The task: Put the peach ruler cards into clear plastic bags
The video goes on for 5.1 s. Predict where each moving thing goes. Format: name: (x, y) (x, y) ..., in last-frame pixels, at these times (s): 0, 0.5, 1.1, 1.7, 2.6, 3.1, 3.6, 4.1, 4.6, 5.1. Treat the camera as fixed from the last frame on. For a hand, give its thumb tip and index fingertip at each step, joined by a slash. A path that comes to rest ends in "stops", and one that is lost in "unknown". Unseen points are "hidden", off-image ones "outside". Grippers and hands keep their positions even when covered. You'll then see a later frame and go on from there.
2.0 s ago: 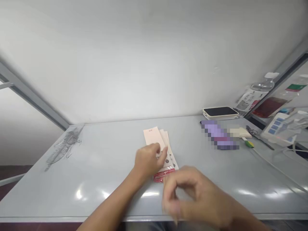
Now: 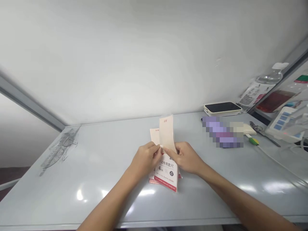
peach ruler card: (167, 154) (165, 152) (168, 144) (144, 147) (139, 149) stops
peach ruler card: hidden hidden hidden (163, 152) (160, 149) (170, 149) (169, 152) (172, 152) (171, 153) (167, 144)
clear plastic snap bag: (167, 153) (165, 152) (168, 144) (190, 140) stops
clear plastic snap bag: hidden hidden hidden (163, 152) (160, 149) (170, 148) (169, 151) (172, 152) (171, 152) (167, 144)
left hand: (159, 150)/(159, 158) (158, 147)/(159, 156) (155, 140)/(158, 143) (137, 136)/(135, 142) (155, 147)/(154, 151) (162, 147)/(160, 151) (162, 149)/(163, 150) (162, 151)/(163, 159) (161, 152)/(162, 158) (151, 142)/(158, 140)
right hand: (166, 150)/(174, 160) (163, 149)/(171, 161) (168, 142)/(163, 149) (181, 132)/(182, 133) (167, 145)/(174, 154) (167, 145)/(166, 146) (167, 147)/(173, 154) (168, 147)/(177, 154) (167, 148)/(175, 155) (166, 144)/(163, 145)

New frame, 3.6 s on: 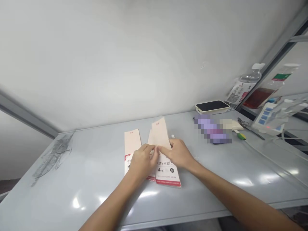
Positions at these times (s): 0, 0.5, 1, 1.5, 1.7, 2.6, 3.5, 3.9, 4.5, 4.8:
peach ruler card: (164, 152) (166, 152) (165, 153) (160, 145) (160, 142) (134, 149) (131, 150) stops
peach ruler card: hidden (152, 145) (152, 145) (152, 145) (152, 145) (152, 145) (152, 145) (153, 147) (160, 150) (159, 152)
clear plastic snap bag: (164, 151) (166, 152) (165, 153) (160, 144) (161, 142) (183, 141) stops
left hand: (156, 150)/(157, 150) (156, 152)/(158, 160) (155, 153)/(157, 159) (146, 144)/(152, 142) (150, 140)/(153, 147) (135, 141)/(131, 146) (152, 149)/(145, 150) (146, 148)/(146, 152) (148, 150)/(154, 148) (150, 150)/(152, 155)
right hand: (160, 148)/(167, 154) (162, 147)/(170, 154) (161, 149)/(168, 155) (159, 144)/(157, 146) (160, 143)/(157, 141) (178, 135)/(182, 127) (161, 145)/(160, 148) (160, 143)/(163, 140) unknown

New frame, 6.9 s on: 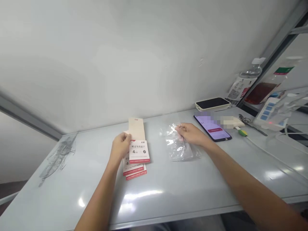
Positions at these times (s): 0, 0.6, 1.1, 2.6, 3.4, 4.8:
peach ruler card: (138, 141) (136, 145) (136, 145) (163, 143) (145, 133) (155, 140)
clear plastic snap bag: (177, 139) (180, 140) (180, 140) hidden (168, 152) (170, 161)
left hand: (131, 137)/(129, 143) (154, 149)/(149, 158) (140, 144)/(128, 147) (152, 146)/(150, 151) (140, 136)/(142, 142) (149, 140)/(149, 144)
right hand: (175, 129)/(177, 135) (163, 146)/(169, 152) (176, 136)/(186, 137) (159, 147)/(156, 144) (158, 148)/(159, 135) (160, 146)/(160, 144)

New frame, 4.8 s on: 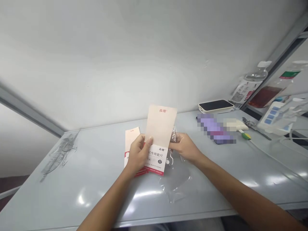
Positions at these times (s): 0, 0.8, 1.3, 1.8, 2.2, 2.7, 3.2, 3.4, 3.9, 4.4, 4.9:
peach ruler card: (158, 139) (144, 131) (132, 127) (132, 127) (153, 138) (158, 143) (160, 144) (160, 145) (160, 147) (164, 170) (166, 173)
clear plastic snap bag: (173, 162) (169, 157) (166, 151) (163, 151) (165, 147) (170, 146) (170, 146) (170, 146) (168, 148) (173, 159) (174, 162)
left hand: (152, 140)/(152, 143) (141, 133)/(141, 134) (132, 130)/(131, 134) (132, 132)/(131, 136) (150, 140)/(150, 142) (155, 142)/(156, 146) (156, 143)/(160, 145) (156, 143)/(161, 147) (153, 141)/(157, 142) (146, 137)/(149, 139) (150, 141)/(150, 145)
right hand: (163, 146)/(163, 144) (159, 150)/(159, 152) (164, 142)/(157, 136) (164, 141)/(155, 136) (165, 137)/(159, 133) (167, 134)/(164, 132) (167, 135)/(162, 135) (168, 133)/(166, 133) (166, 137)/(163, 136) (162, 153)/(162, 158) (164, 158)/(159, 158)

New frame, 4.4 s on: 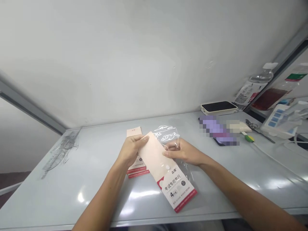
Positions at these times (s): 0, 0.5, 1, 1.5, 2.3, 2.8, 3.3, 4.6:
peach ruler card: (166, 171) (168, 173) (172, 178) (167, 173) stops
clear plastic snap bag: (175, 160) (177, 162) (179, 167) (175, 165) (176, 166) (176, 164) stops
left hand: (149, 137)/(151, 139) (152, 141)/(151, 144) (154, 148)/(150, 151) (153, 143)/(150, 147) (154, 144)/(153, 140) (153, 141)/(152, 135) (151, 139)/(153, 135) (150, 142)/(148, 150)
right hand: (165, 153)/(164, 158) (166, 158)/(161, 158) (169, 163)/(163, 163) (166, 159)/(160, 156) (163, 151)/(160, 154) (164, 148)/(159, 146) (162, 151)/(159, 149) (163, 153)/(157, 146)

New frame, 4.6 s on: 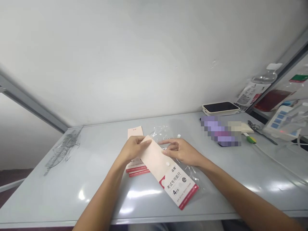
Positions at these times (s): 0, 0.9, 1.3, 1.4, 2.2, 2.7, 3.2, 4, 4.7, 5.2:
peach ruler card: (167, 171) (167, 166) (167, 169) (167, 169) (161, 165) (163, 164) (166, 169) (165, 169) (166, 168) (166, 173)
clear plastic snap bag: (174, 163) (173, 161) (172, 166) (171, 166) (166, 165) (170, 165) (173, 169) (172, 168) (170, 167) (172, 170)
left hand: (151, 142)/(149, 149) (151, 139)/(152, 135) (153, 140)/(152, 133) (155, 142)/(153, 132) (147, 135)/(147, 138) (146, 135)/(149, 132) (149, 143)/(144, 148) (151, 140)/(150, 134) (150, 138)/(150, 141) (150, 142)/(149, 149)
right hand: (164, 152)/(159, 145) (164, 152)/(159, 143) (165, 151)/(160, 139) (164, 151)/(160, 139) (161, 159)/(161, 158) (162, 161)/(162, 157) (165, 166)/(158, 161) (162, 165)/(159, 160) (163, 165)/(156, 157) (164, 170)/(157, 162)

